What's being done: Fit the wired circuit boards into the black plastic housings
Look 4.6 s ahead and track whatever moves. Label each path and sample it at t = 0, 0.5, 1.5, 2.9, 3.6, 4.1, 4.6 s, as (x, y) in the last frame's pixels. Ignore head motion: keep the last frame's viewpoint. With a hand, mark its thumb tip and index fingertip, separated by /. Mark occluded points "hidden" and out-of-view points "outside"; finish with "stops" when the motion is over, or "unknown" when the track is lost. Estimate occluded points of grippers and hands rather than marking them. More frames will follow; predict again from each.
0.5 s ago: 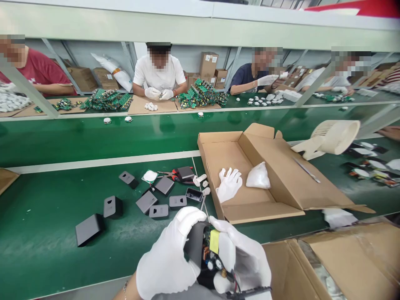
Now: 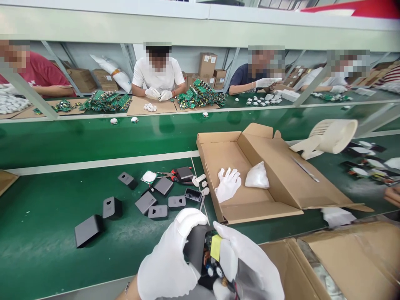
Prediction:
black plastic housing: (196, 247) (197, 245) (182, 240) (155, 216) (172, 248) (181, 271) hidden
wired circuit board with black cap: hidden (214, 251) (188, 240) (150, 216) (178, 248) (258, 240) (207, 262)
left hand: (194, 252)/(207, 222) (192, 250)/(207, 222) (182, 246)/(187, 222) (138, 201)/(152, 196) (180, 251)/(175, 206) (188, 285)/(188, 240) unknown

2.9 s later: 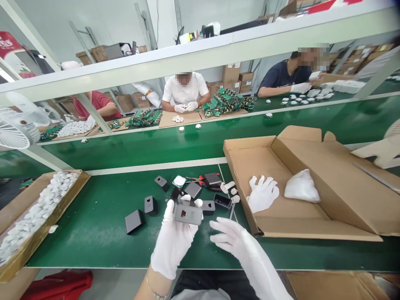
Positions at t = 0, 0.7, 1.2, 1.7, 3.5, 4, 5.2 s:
black plastic housing: (188, 215) (205, 246) (214, 271) hidden (222, 262) (220, 264) (225, 272)
wired circuit board with black cap: (184, 214) (210, 247) (303, 256) (241, 265) (248, 268) (247, 271) hidden
left hand: (174, 200)/(184, 197) (212, 252)/(206, 207) (221, 287)/(220, 244) unknown
right hand: (240, 225)/(218, 219) (207, 256)/(200, 245) (296, 249)/(273, 222) outside/(231, 237) outside/(258, 251) outside/(259, 254) unknown

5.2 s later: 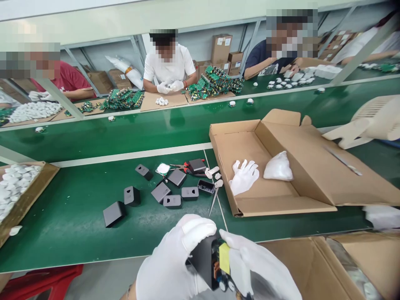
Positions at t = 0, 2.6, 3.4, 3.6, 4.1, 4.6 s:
black plastic housing: (203, 259) (204, 261) (197, 252) (193, 247) (173, 214) (104, 246)
wired circuit board with black cap: hidden (228, 270) (208, 254) (200, 248) (167, 215) hidden
left hand: (217, 274)/(216, 228) (221, 288)/(215, 230) (211, 266)/(209, 233) (202, 259)/(216, 247) (154, 202)/(172, 196) (126, 237)/(116, 225)

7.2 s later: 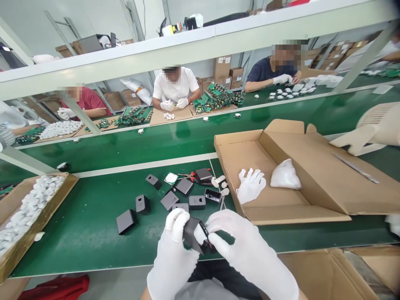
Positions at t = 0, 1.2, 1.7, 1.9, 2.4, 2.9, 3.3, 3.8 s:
black plastic housing: (194, 235) (189, 263) (204, 254) (216, 220) (176, 134) (170, 135) stops
wired circuit board with black cap: (201, 236) (196, 263) (183, 167) (182, 153) (179, 134) (171, 133) stops
black plastic housing: (204, 175) (204, 175) (204, 175) (204, 175) (204, 175) (198, 169) (138, 203) (139, 237)
wired circuit board with black cap: (171, 178) (171, 178) (171, 178) (171, 178) (171, 178) (170, 179) (169, 180) (178, 172)
left hand: (182, 236)/(187, 215) (198, 233)/(193, 217) (192, 225)/(204, 218) unknown
right hand: (215, 234)/(209, 237) (210, 234)/(196, 213) (197, 240)/(189, 211) (201, 211)/(192, 200) (231, 181)/(243, 171) (200, 176)/(193, 165) (158, 177)/(166, 172) (170, 168)/(168, 163)

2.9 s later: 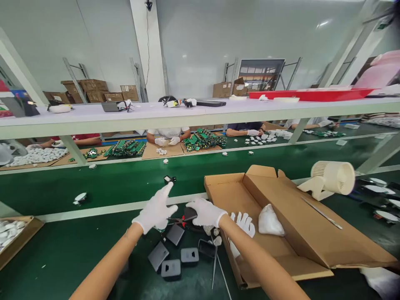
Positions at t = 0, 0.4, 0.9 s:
black plastic housing: (191, 213) (123, 262) outside
wired circuit board with black cap: (160, 225) (159, 226) (171, 220)
left hand: (174, 206)/(172, 183) (134, 264)/(127, 239) outside/(130, 264)
right hand: (193, 223)/(185, 210) (149, 225)/(157, 218) (168, 220)/(162, 209)

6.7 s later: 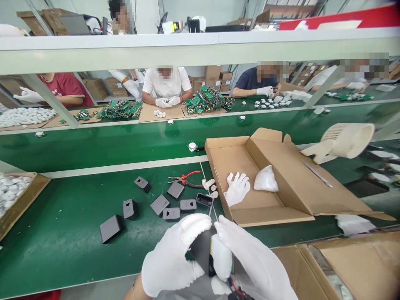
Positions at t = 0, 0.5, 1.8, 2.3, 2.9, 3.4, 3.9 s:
black plastic housing: (202, 250) (195, 241) (185, 243) (200, 245) (195, 242) (175, 209) (170, 220)
wired circuit board with black cap: (220, 255) (211, 245) (185, 240) (202, 242) (196, 240) (170, 210) (167, 228)
left hand: (200, 254)/(208, 222) (200, 244)/(203, 221) (191, 260)/(177, 215) (193, 256)/(196, 216) (201, 258)/(195, 217) (157, 198)/(172, 197) (154, 204)/(168, 201)
right hand: (225, 273)/(217, 237) (207, 246)/(198, 207) (254, 243)/(257, 229) (211, 221)/(204, 226) (204, 223)/(192, 208) (214, 225)/(198, 218) (211, 235)/(196, 228)

